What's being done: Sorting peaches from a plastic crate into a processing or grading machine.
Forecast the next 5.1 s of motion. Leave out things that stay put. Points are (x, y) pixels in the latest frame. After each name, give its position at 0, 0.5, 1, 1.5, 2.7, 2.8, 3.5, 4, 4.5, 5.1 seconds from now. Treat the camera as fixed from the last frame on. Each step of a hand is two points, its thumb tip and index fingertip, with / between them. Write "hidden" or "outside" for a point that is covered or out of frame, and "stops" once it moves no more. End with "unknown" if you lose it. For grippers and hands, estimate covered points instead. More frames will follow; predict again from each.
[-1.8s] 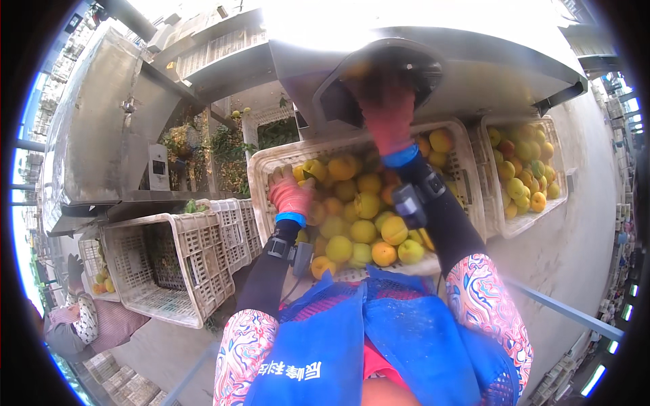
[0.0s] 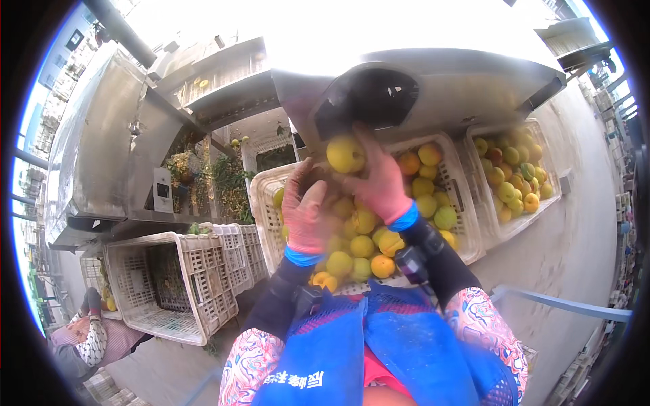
yellow-green peach: (363, 220) (363, 220) (359, 213) (349, 199) (351, 135) (345, 126) hidden hidden hidden hidden
blushed yellow peach: hidden hidden hidden (335, 236) hidden hidden (344, 182) (350, 135) hidden hidden
left hand: (326, 189)/(314, 163) (337, 241)/(335, 224) (333, 235)/(335, 221) (326, 205)/(341, 203) (355, 166)/(335, 136) (350, 170)/(328, 143) (338, 182)/(336, 151) (321, 209)/(312, 188) (326, 213)/(317, 195) (288, 203)/(329, 184)
right hand: (340, 172)/(358, 124) (345, 133)/(352, 109) (362, 225)/(358, 197) (355, 213)/(366, 174) (353, 150)/(368, 117) (346, 140)/(360, 109) (339, 202)/(352, 152) (347, 142)/(360, 112) (365, 207)/(365, 197) (347, 210)/(357, 170)

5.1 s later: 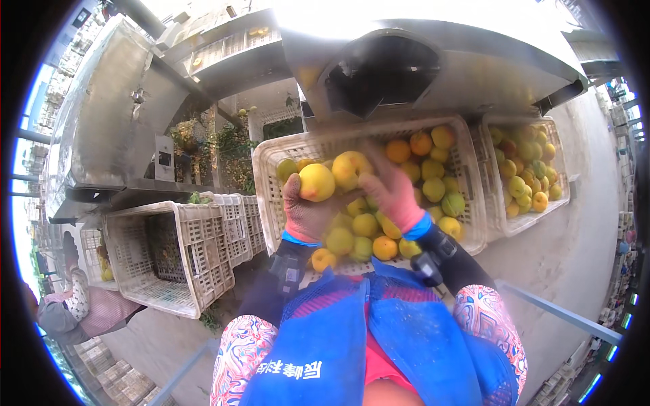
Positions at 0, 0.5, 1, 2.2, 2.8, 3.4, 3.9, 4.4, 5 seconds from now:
yellow peach: (351, 170) (361, 102) hidden hidden hidden hidden hidden hidden hidden
blushed yellow peach: (316, 183) (325, 157) (331, 144) hidden hidden hidden hidden hidden hidden
pale yellow-green peach: hidden hidden hidden hidden (307, 179) (328, 155) (340, 145) (357, 114) hidden
left hand: (291, 175)/(336, 157) (311, 159)/(323, 136) (327, 164)/(313, 125) (336, 168)/(333, 163) (275, 175)/(318, 153) (312, 154)/(326, 134) (320, 144)/(328, 129) (333, 136)/(340, 128) (343, 252)/(354, 230)
right hand: (354, 186)/(367, 145) (353, 111)/(376, 80) (328, 174)/(342, 124) (340, 193)/(352, 191) (342, 195)/(367, 144) (355, 112)/(372, 91) (341, 163)/(354, 124) (341, 131)/(372, 89) (329, 191)/(336, 189)

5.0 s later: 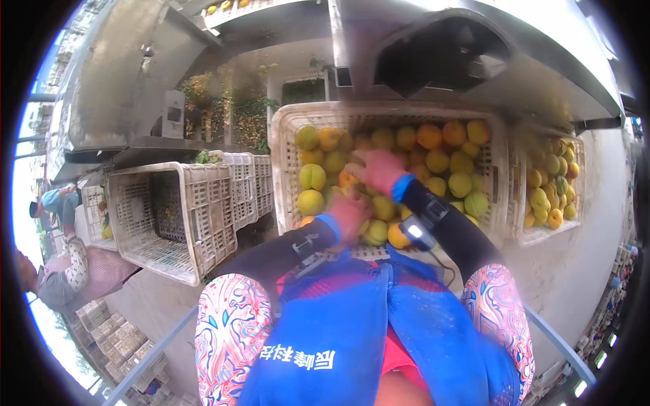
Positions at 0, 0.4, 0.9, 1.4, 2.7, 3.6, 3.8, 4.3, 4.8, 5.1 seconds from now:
orange-yellow peach: hidden hidden (367, 147) (378, 164) hidden hidden hidden hidden hidden hidden
golden peach with leaf: hidden hidden (346, 186) (335, 186) (339, 148) (347, 138) (357, 130) (375, 127) (405, 52) hidden
yellow-green peach: hidden hidden hidden hidden (381, 135) (407, 83) hidden hidden hidden hidden
left hand: (354, 235)/(369, 213) (366, 215)/(373, 197) (331, 182)/(351, 166) (312, 187)/(354, 152) (303, 137)/(355, 115) (312, 118)/(365, 114) (307, 115)/(362, 112) (360, 131)/(387, 113) (360, 152)/(358, 141) (350, 173)/(348, 161)
right hand: (350, 169)/(357, 167) (352, 169)/(356, 168) (373, 160)/(368, 141) (375, 192)/(391, 134) (401, 64)/(410, 53) (393, 90)/(429, 62) (398, 68)/(420, 57) (371, 150)/(400, 91) (396, 76)/(415, 51) (386, 135)/(381, 116)

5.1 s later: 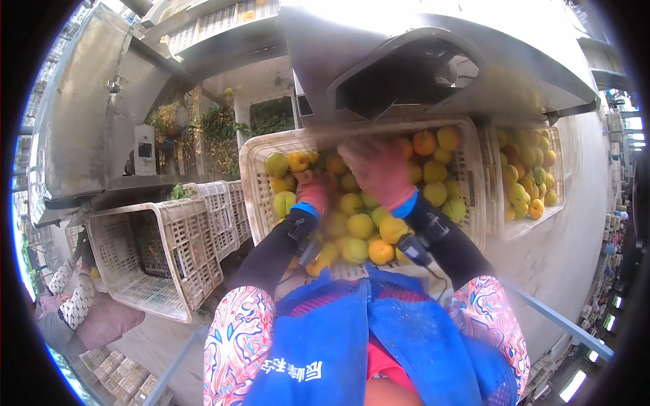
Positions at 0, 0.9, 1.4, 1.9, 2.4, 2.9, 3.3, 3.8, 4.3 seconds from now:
yellow-green peach: hidden (378, 167) (365, 167) (368, 129) (372, 113) hidden hidden hidden hidden
left hand: (324, 192)/(321, 180) (357, 164)/(369, 157) (344, 162)/(369, 143) (329, 131)/(364, 115) (342, 123)/(370, 116) (301, 170)/(284, 157) (289, 162)/(282, 156) (289, 162)/(280, 158) (338, 177)/(361, 155)
right hand: (353, 153)/(346, 135) (373, 187)/(384, 131) (352, 194)/(387, 129) (361, 154)/(397, 101) (353, 132)/(395, 86) (340, 169)/(340, 154) (310, 185)/(312, 167) (358, 179)/(357, 145) (350, 202)/(372, 130)

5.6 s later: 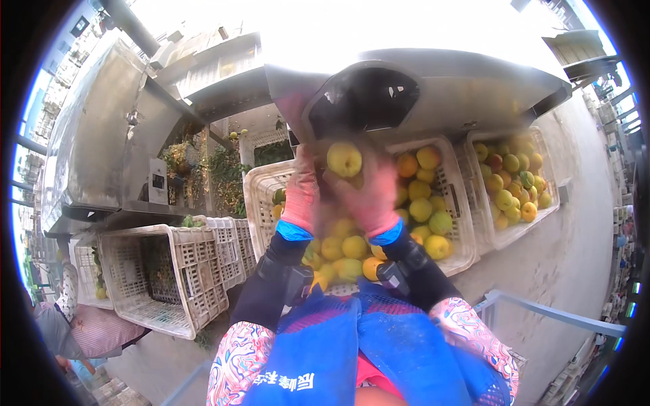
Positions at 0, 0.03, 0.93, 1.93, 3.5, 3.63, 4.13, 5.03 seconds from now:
red-tinged yellow peach: (429, 157) (429, 157) (429, 157) (429, 157) (429, 157) (429, 157) (426, 161) (351, 133)
orange-red peach: (406, 164) (406, 164) (406, 164) (406, 164) (406, 164) (406, 164) (401, 167) (311, 184)
left hand: (310, 150)/(334, 152) (308, 153)/(333, 156) (375, 190)/(370, 188) (334, 193)/(324, 172) (356, 194)/(357, 184) (384, 189)/(387, 176) (401, 174)/(406, 169) (290, 198)/(319, 170)
right hand: (330, 179)/(350, 137) (334, 169)/(356, 131) (385, 179)/(387, 177) (348, 154)/(362, 117) (373, 130)/(380, 114) (425, 167)/(424, 163) (420, 164)/(423, 160) (343, 151)/(353, 114)

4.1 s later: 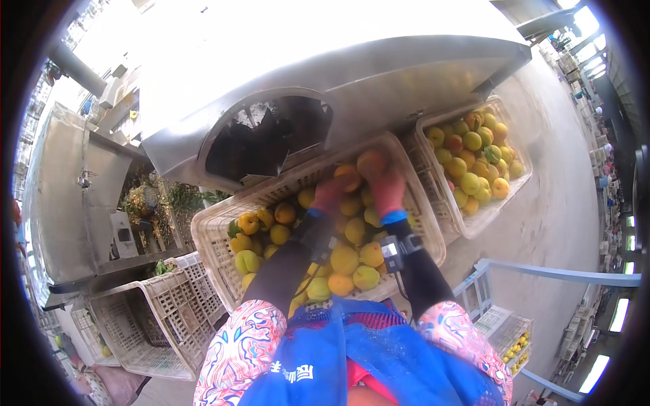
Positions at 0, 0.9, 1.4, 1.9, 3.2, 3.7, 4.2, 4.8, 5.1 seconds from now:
red-tinged yellow peach: (373, 164) (264, 174) hidden hidden hidden hidden hidden hidden hidden
orange-red peach: (346, 178) (239, 234) (242, 215) (272, 175) hidden hidden hidden hidden hidden
golden yellow peach: hidden hidden hidden hidden (293, 254) (268, 215) (270, 215) hidden hidden
left hand: (349, 183)/(356, 174) (230, 244)/(252, 208) (232, 216)/(257, 197) (278, 227)/(291, 211) (276, 223)/(306, 202) (245, 217)/(267, 197) (253, 217)/(250, 189) (294, 222)/(285, 207) (307, 229)/(298, 208)
right hand: (369, 167)/(372, 162) (270, 184)/(270, 144) (261, 165)/(269, 132) (270, 177)/(277, 134) (299, 239)/(314, 189) (274, 144)/(280, 116) (266, 237)/(271, 185) (259, 136)/(271, 103) (327, 222)/(317, 203)

